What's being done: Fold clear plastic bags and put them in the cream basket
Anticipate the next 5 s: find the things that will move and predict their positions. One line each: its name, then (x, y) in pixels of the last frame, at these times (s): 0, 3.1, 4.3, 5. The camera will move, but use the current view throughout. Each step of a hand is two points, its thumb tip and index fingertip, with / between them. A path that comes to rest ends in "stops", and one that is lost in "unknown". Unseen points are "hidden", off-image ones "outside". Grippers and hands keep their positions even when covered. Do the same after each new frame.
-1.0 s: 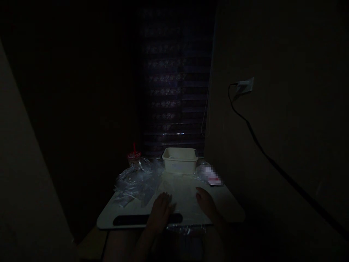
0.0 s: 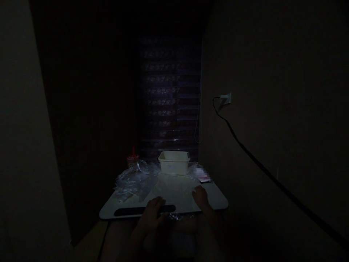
left hand: (167, 214)/(164, 201) (175, 202)/(175, 195) (178, 202)/(175, 192) (176, 205)/(176, 196)
right hand: (194, 192)/(194, 192) (188, 198)/(188, 182) (184, 199)/(182, 180) (181, 198)/(182, 188)

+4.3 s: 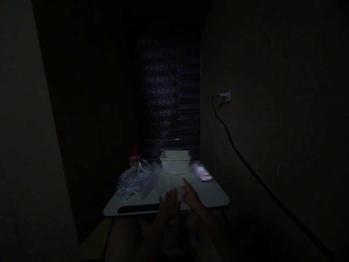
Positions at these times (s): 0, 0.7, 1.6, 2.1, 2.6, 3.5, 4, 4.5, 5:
right hand: (185, 197)/(183, 179) (183, 196)/(183, 186) (191, 199)/(188, 196) (189, 205)/(188, 215) (188, 210)/(189, 218) (180, 201)/(177, 194) (178, 205)/(178, 195) (181, 200)/(178, 196) (183, 205)/(180, 196)

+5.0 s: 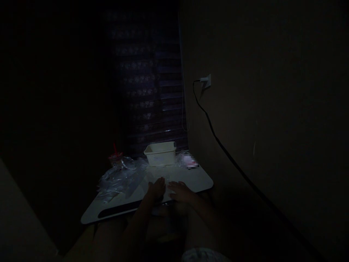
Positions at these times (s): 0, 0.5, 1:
right hand: (169, 196)/(167, 188) (170, 210)/(167, 186) (173, 205)/(167, 188)

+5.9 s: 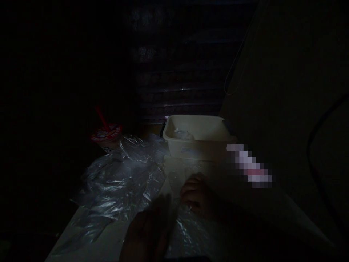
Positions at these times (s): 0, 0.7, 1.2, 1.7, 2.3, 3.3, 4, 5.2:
clear plastic bag: (190, 226) (189, 227) (188, 236) (186, 233) (186, 233) (187, 233) (188, 231) (192, 226)
left hand: (168, 229)/(167, 204) (164, 216)/(173, 202) (174, 232)/(174, 208) (167, 239)/(171, 215) (166, 243)/(169, 219) (164, 247)/(168, 220) (163, 245)/(168, 217) outside
right hand: (185, 205)/(183, 208) (190, 205)/(184, 208) (179, 229)/(168, 205) (179, 227)/(168, 199) unknown

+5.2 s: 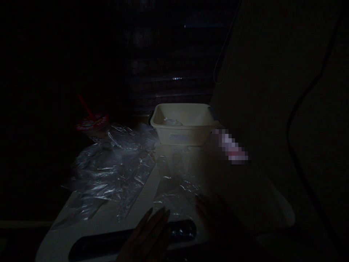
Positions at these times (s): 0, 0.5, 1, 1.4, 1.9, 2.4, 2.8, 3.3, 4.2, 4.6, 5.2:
clear plastic bag: (179, 200) (182, 198) (184, 201) (185, 193) (185, 187) (185, 189) stops
left hand: (159, 246)/(173, 230) (163, 236)/(178, 220) (158, 230)/(169, 216) (163, 214)/(172, 205) (164, 199)/(168, 205) (165, 195)/(167, 200) (165, 193)/(165, 197) (158, 193)/(156, 183) (168, 198)/(174, 178) (186, 206)/(178, 181) (182, 204)/(180, 181)
right hand: (201, 233)/(193, 211) (212, 230)/(202, 217) (214, 216)/(206, 205) (208, 198)/(209, 215) (208, 199)/(203, 184) (209, 199)/(206, 181) (208, 197)/(206, 178) (209, 196)/(210, 176) (210, 196)/(208, 178) (212, 197)/(211, 177) (211, 195)/(208, 175)

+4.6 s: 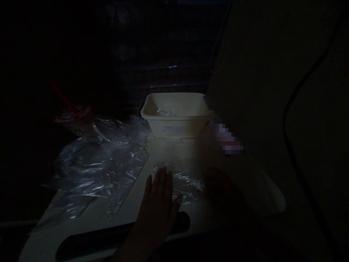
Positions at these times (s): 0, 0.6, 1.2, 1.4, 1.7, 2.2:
left hand: (179, 199)/(172, 174) (175, 197)/(173, 174) (176, 197)/(174, 175) (175, 196)/(175, 175) (177, 199)/(173, 175) (173, 192)/(173, 170)
right hand: (206, 189)/(205, 169) (204, 187)/(202, 167) (201, 193)/(199, 168) (210, 183)/(206, 169) (179, 199)/(175, 173) (181, 192)/(182, 168)

